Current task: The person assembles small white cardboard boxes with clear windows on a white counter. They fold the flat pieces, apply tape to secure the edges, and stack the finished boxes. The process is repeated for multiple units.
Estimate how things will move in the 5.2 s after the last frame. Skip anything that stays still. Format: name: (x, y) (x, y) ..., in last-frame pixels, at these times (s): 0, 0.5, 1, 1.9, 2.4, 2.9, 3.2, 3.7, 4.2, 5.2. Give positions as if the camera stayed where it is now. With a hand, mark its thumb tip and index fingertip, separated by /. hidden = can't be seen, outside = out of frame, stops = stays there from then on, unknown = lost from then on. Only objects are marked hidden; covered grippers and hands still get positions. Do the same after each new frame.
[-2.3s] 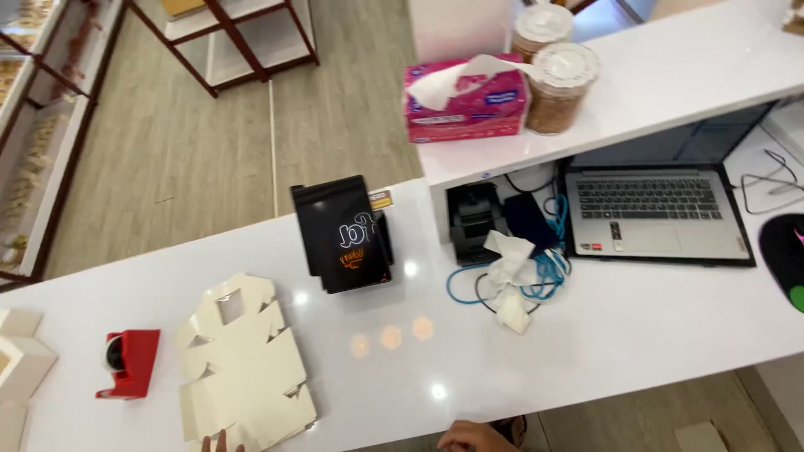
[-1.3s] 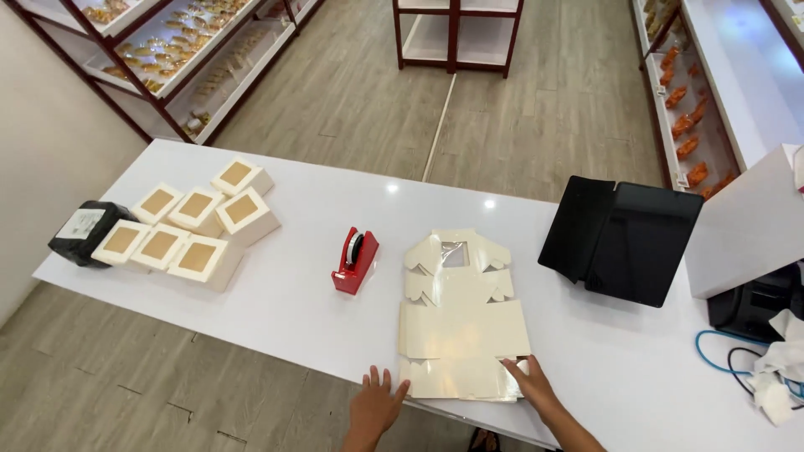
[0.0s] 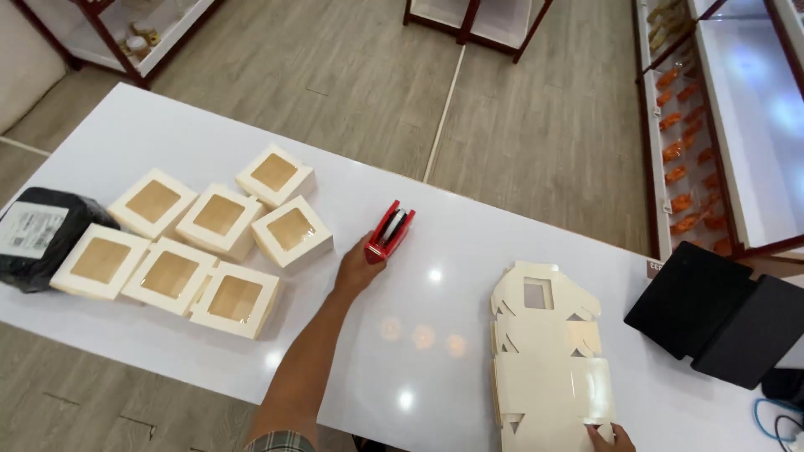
red tape dispenser: (391, 232) (370, 216) stops
flat white box blank with window: (553, 364) (504, 319) (515, 323) (496, 345) (463, 367) (483, 333) (500, 335) (464, 316) (458, 345) (504, 368)
stack of flat white box blanks: (550, 367) (502, 323) (513, 326) (493, 346) (403, 356) (408, 337) (385, 323) (385, 323) (385, 323) (414, 354)
assembled white window box: (291, 234) (291, 234) (291, 234) (291, 234) (291, 234) (291, 234) (291, 234) (293, 220) (264, 238) (260, 241)
assembled white window box: (239, 301) (239, 301) (239, 301) (239, 301) (239, 301) (239, 301) (239, 301) (239, 301) (215, 314) (224, 317)
left hand: (385, 261)/(372, 229) (417, 323)/(401, 304) (466, 339)/(450, 323) (444, 355)/(432, 340) (379, 345)/(382, 335) (369, 341)/(372, 327) (376, 358)/(383, 335) (297, 263)/(296, 235) (297, 276)/(286, 250) (368, 348)/(374, 329)
right hand: (587, 422)/(596, 425) (532, 387)/(544, 388) (549, 360)/(553, 354) (529, 370)/(537, 364) (524, 377)/(522, 365) (544, 360)/(552, 343) (566, 371)/(581, 344) (527, 369)/(541, 357) (500, 394)/(516, 385) (565, 396)/(560, 388)

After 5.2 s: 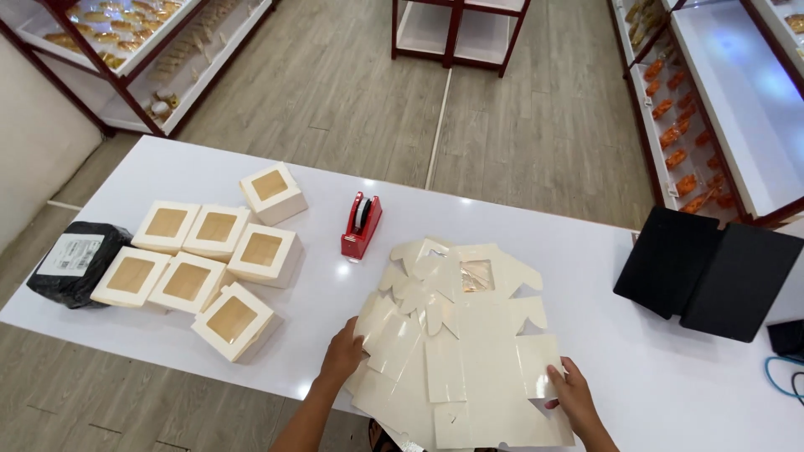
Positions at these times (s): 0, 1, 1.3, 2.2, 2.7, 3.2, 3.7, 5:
flat white box blank with window: (487, 345) (498, 342) (489, 350) (464, 349) (466, 336) (466, 345) (465, 352) (473, 330)
stack of flat white box blanks: (402, 339) (406, 313) stops
left hand: (360, 337)/(366, 322) (449, 393)/(445, 372) (420, 394)/(421, 381) (408, 422)/(416, 390) (402, 415)/(421, 385) (417, 410)/(423, 390) (418, 410)/(430, 392) (438, 427)/(443, 401)
right hand: (550, 368)/(548, 363) (528, 415)/(538, 373) (512, 417)/(526, 414) (451, 435)/(469, 404) (452, 443)/(454, 394) (461, 432)/(467, 398) (439, 426)/(456, 397) (483, 424)/(473, 411)

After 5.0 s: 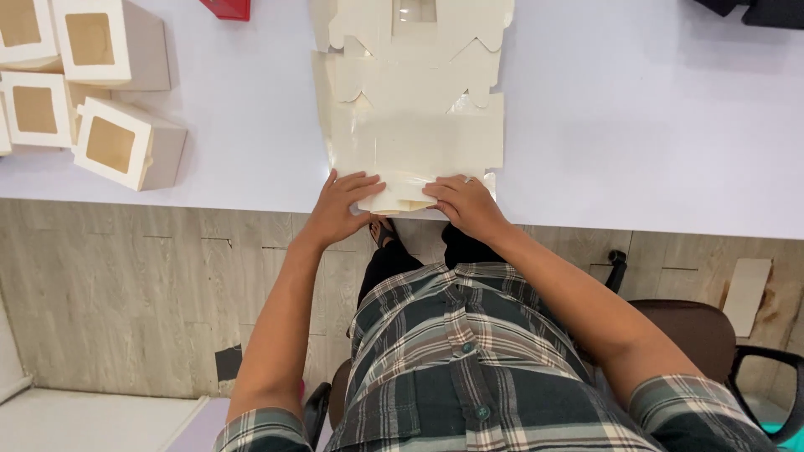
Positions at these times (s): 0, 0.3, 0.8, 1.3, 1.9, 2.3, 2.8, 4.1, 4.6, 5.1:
flat white box blank with window: (415, 94) (416, 92) (406, 85) (403, 76) (372, 58) (385, 44) (396, 54) (340, 103) (272, 71) (225, 121)
left hand: (381, 215)/(385, 187) (384, 202)/(383, 184) (379, 176)/(365, 177) (372, 168)/(364, 160) (350, 158)/(354, 131) (332, 148)/(339, 133) (360, 131)/(381, 117) (315, 132)/(343, 101) (313, 143)/(220, 62) (267, 156)/(207, 118)
right hand: (433, 203)/(423, 191) (435, 190)/(426, 184) (423, 176)/(433, 173) (405, 178)/(428, 149) (382, 144)/(397, 125) (419, 161)/(429, 128) (400, 146)/(404, 116) (406, 89)/(396, 70) (397, 89)/(399, 60) (332, 131)/(331, 104)

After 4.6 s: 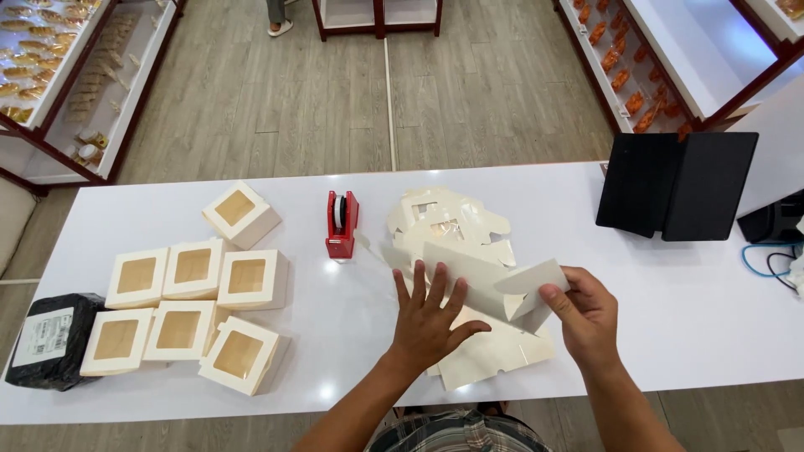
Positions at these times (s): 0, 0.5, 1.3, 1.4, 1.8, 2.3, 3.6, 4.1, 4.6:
flat white box blank with window: (471, 282) (441, 312) (544, 328) (551, 327) (515, 318) (407, 326) (495, 317) (445, 314) (439, 309)
left hand: (487, 323)/(468, 278) (469, 331)/(451, 308) (550, 351)/(555, 351) (554, 351)/(562, 350) (517, 340)/(544, 333) (421, 344)/(422, 311) (469, 354)/(500, 336) (445, 359)/(451, 345) (446, 335)/(436, 337)
right hand: (549, 286)/(543, 272) (512, 312)/(504, 297) (590, 373)/(573, 333) (599, 378)/(577, 332) (578, 376)/(551, 336) (456, 368)/(440, 357) (606, 352)/(596, 353) (514, 385)/(498, 343) (473, 345)/(481, 316)

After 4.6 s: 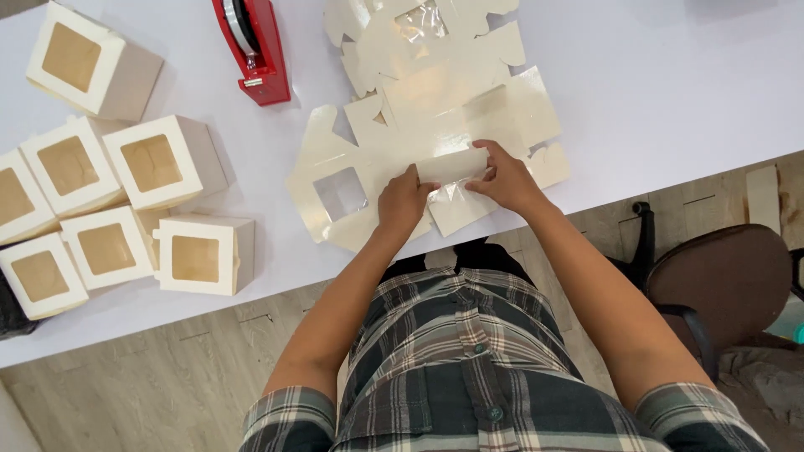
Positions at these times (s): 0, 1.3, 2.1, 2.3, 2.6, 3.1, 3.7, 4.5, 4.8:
flat white box blank with window: (421, 151) (423, 148) (420, 156) (427, 178) (425, 199) (475, 214) (564, 59) (435, 174) (433, 173)
left hand: (435, 183)/(423, 186) (432, 181)/(377, 148) (416, 200)/(420, 189) (425, 218)/(455, 213) (433, 255)/(473, 259) (556, 309)/(588, 325) (581, 197)/(666, 177) (422, 240)/(415, 239) (407, 236)/(411, 235)
right hand: (470, 187)/(476, 147) (462, 178)/(477, 142) (498, 212)/(494, 197) (539, 159)/(539, 148) (486, 177)/(504, 133) (552, 160)/(521, 136) (683, 96)/(683, 87) (421, 255)/(424, 261) (437, 243)/(424, 218)

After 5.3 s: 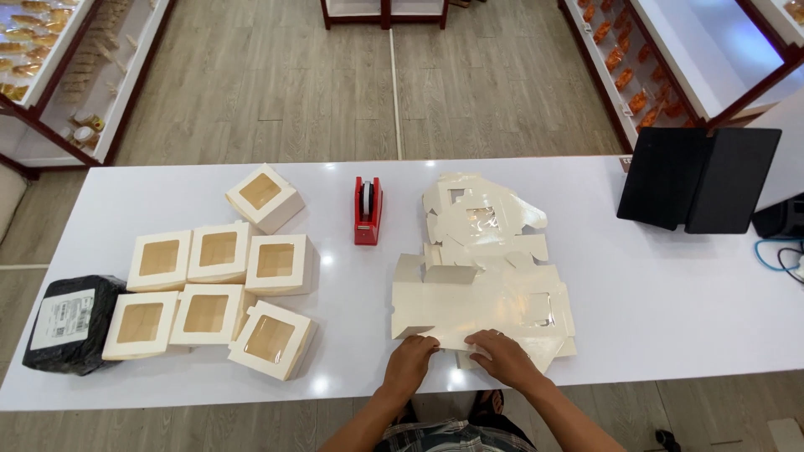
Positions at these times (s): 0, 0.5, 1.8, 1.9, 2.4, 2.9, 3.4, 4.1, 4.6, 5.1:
flat white box blank with window: (477, 305) (511, 314) (502, 307) (501, 305) (501, 306) (502, 314) (502, 310) (530, 293) (496, 293) (506, 297)
left hand: (434, 352)/(436, 351) (467, 355)/(469, 320) (461, 346)/(452, 345) (457, 342)/(449, 343) (457, 343)/(440, 315) (460, 344)/(442, 321) (459, 340)/(448, 342) (469, 330)/(470, 318) (454, 319)/(457, 321) (470, 341)/(460, 355)
right hand: (473, 356)/(468, 345) (496, 348)/(494, 350) (490, 340)/(495, 328) (489, 340)/(496, 328) (487, 345)/(501, 315) (583, 202)/(565, 150) (573, 322)/(545, 298) (523, 313)/(516, 318) (494, 333)/(484, 333) (494, 333)/(483, 317)

